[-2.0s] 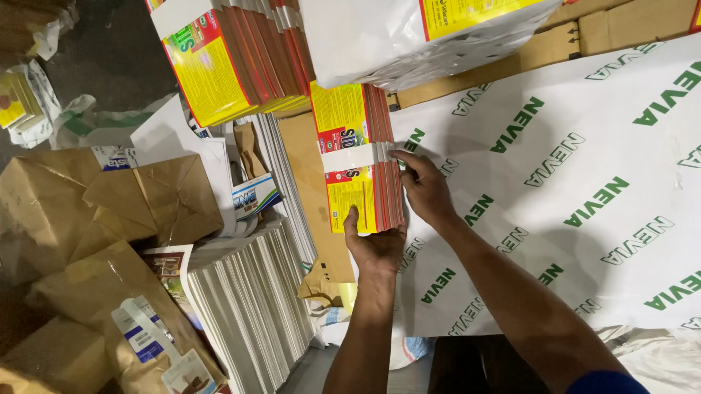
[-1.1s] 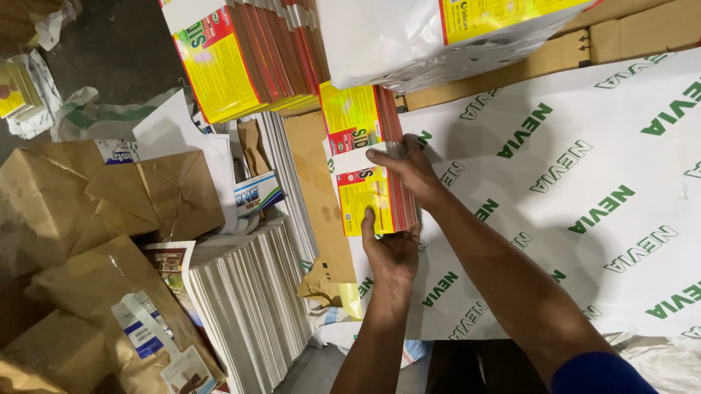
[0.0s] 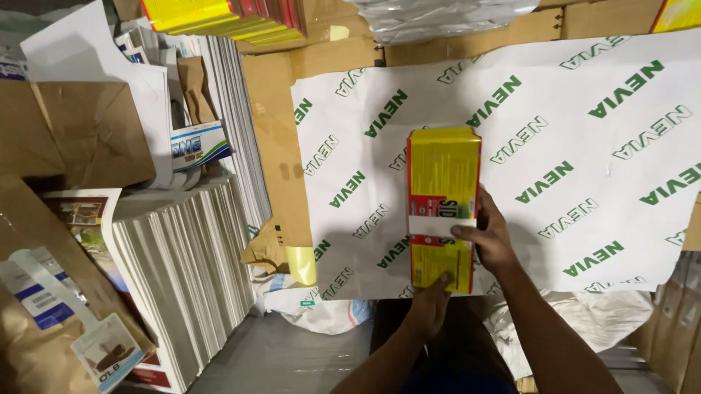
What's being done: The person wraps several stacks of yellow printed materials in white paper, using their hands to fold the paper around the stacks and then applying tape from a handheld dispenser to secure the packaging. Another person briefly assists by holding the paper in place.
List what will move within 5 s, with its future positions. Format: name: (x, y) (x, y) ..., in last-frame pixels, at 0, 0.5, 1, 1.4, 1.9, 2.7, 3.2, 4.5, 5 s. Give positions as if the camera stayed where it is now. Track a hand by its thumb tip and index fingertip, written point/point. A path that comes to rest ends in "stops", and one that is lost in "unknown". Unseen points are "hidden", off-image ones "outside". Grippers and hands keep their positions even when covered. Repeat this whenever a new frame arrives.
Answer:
banded stack of yellow and red labels: (442, 213) (439, 200) (441, 196) (451, 197) (458, 191) (437, 182) (444, 182) (426, 196) (426, 196)
left hand: (445, 281)/(451, 273) (444, 259)/(438, 244) (412, 275)/(421, 292) (382, 140)/(398, 139) (408, 124)/(447, 126) (380, 111)/(433, 114) (401, 215)/(418, 209) outside outside
right hand: (458, 232)/(467, 181) (451, 212)/(464, 169) (520, 165)/(502, 152) (504, 139)/(470, 138) (498, 126)/(473, 127) (501, 113)/(446, 136) (495, 210)/(457, 217) (507, 194)/(510, 188) (504, 195)/(510, 191)

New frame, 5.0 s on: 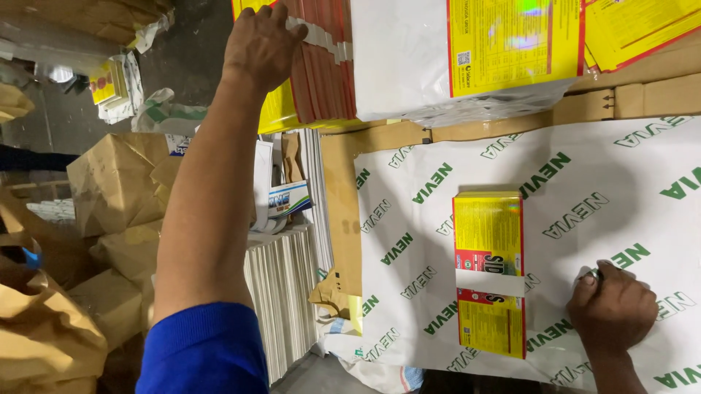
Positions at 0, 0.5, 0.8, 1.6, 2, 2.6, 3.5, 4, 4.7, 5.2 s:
banded stack of yellow and red labels: (294, 60) (294, 60) (294, 60) (294, 60) (254, 43) (256, 45) (276, 100) (327, 201) (663, 344) (583, 283)
left hand: (289, 44)/(299, 27) (300, 39)/(301, 37) (300, 49)/(302, 42) (205, 94)/(242, 96) (221, 95)/(258, 91) (239, 100)/(262, 100) (266, 154)/(283, 150) (327, 261)/(337, 237) (481, 361)/(474, 321) (455, 283)/(485, 271)
right hand: (596, 279)/(607, 274) (595, 284)/(606, 279) (596, 287)/(608, 283) (396, 200)/(394, 179) (272, 102)/(312, 79) (271, 111)/(311, 88) (288, 113)/(321, 101) (337, 204)/(344, 169) outside (607, 306)/(598, 268)

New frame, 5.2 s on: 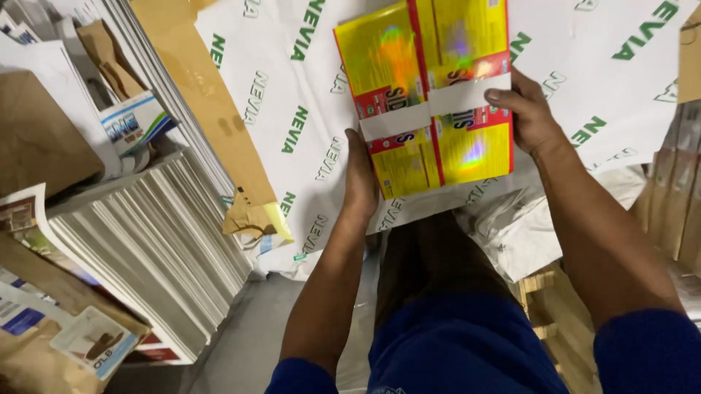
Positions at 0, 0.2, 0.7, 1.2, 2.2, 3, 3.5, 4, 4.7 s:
banded stack of yellow and red labels: (391, 109) (396, 104) (402, 111) (403, 109) (383, 90) (381, 106) (391, 122) stops
banded stack of yellow and red labels: (469, 88) (472, 81) (481, 86) (486, 92) (517, 76) (479, 81) (469, 96) (469, 96) hidden
left hand: (350, 130)/(379, 113) (351, 127)/(373, 112) (340, 85)/(376, 67) (339, 97)/(342, 47) (345, 137)/(324, 87) (306, 80)/(343, 51) (300, 104)/(329, 79) (297, 181)/(272, 179) (395, 196)/(373, 138)
right hand: (491, 101)/(481, 72) (492, 96)/(491, 65) (538, 39)/(492, 41) (577, 36)/outside (569, 79)/(555, 46) (549, 5)/(483, 30) (584, 11)/outside (626, 115)/(670, 99) (433, 174)/(441, 122)

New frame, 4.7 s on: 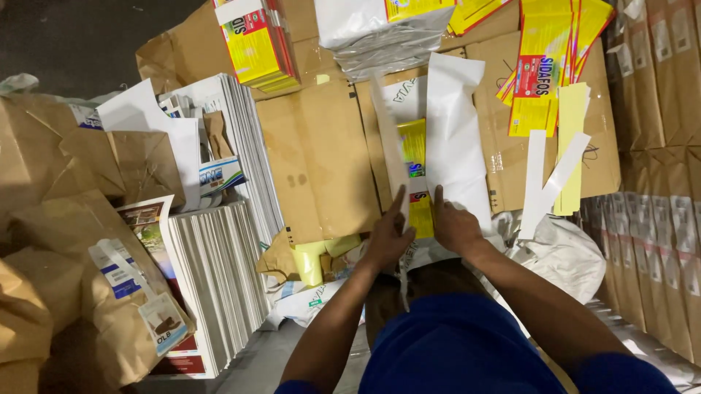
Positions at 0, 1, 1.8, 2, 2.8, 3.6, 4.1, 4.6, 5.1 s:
white wrapping paper with green NEVIA print: (438, 164) (437, 169) (438, 166) (439, 172) (439, 167) (453, 173) (448, 166) (449, 159) (449, 157)
left hand: (413, 229)/(400, 187) (459, 214)/(443, 172) (439, 174)/(437, 178) (441, 175)/(440, 184) (438, 174)/(442, 184) (402, 169)/(383, 149) (409, 170)/(379, 151) (420, 174)/(401, 142) (430, 177)/(426, 154)
right hand: (438, 220)/(444, 185) (477, 241)/(466, 191) (480, 141)/(474, 121) (495, 54)/(491, 27) (448, 170)/(453, 135) (467, 178)/(475, 136) (463, 171)/(471, 126) (452, 163)/(480, 126) (434, 191)/(442, 159)

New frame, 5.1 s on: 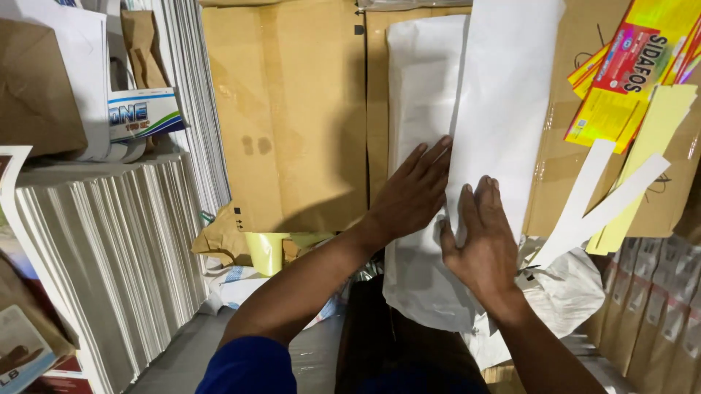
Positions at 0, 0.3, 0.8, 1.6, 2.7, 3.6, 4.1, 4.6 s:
white wrapping paper with green NEVIA print: (466, 159) (461, 158) (462, 161) (460, 167) (477, 177) (479, 184) stops
left hand: (441, 198)/(443, 163) (458, 202)/(460, 154) (457, 194)/(449, 161) (464, 177)/(447, 178) (467, 171)/(451, 180) (454, 168)/(453, 151) stops
right hand: (445, 224)/(471, 186) (470, 236)/(473, 194) (449, 232)/(456, 190) (440, 234)/(442, 206) (499, 313)/(528, 294) (493, 325)/(491, 314) (536, 305)/(513, 294) (500, 263)/(525, 236)

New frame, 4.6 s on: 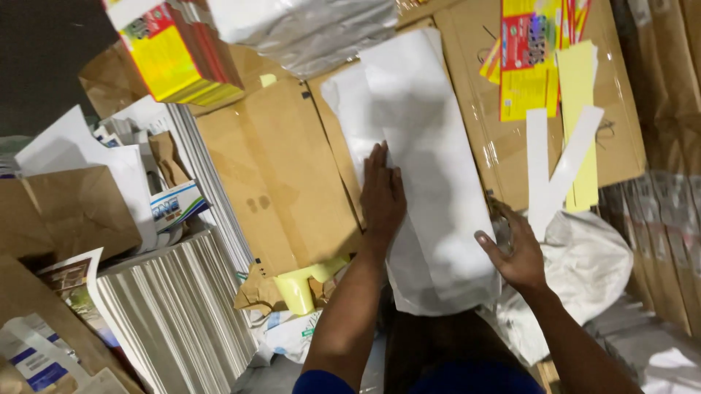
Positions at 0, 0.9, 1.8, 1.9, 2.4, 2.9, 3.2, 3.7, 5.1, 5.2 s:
white wrapping paper with green NEVIA print: (416, 175) (420, 178) (416, 181) (417, 183) (418, 184) (415, 189) (419, 183) (415, 190) (415, 176) (415, 176)
left hand: (395, 169)/(387, 152) (400, 164)/(391, 146) (376, 172)/(344, 147) (378, 173)/(343, 146) (394, 182)/(383, 146) (413, 189)/(401, 148) (417, 195)/(410, 164) (407, 195)/(407, 159) (405, 173)/(407, 142) (407, 174)/(407, 143)
right hand: (471, 239)/(495, 210) (437, 168)/(452, 126) (428, 187)/(456, 120) (428, 188)/(469, 119) (440, 174)/(447, 133) (442, 179)/(444, 141) (450, 176)/(451, 135) (422, 188)/(426, 148) (394, 227)/(409, 183) (391, 228)/(408, 183)

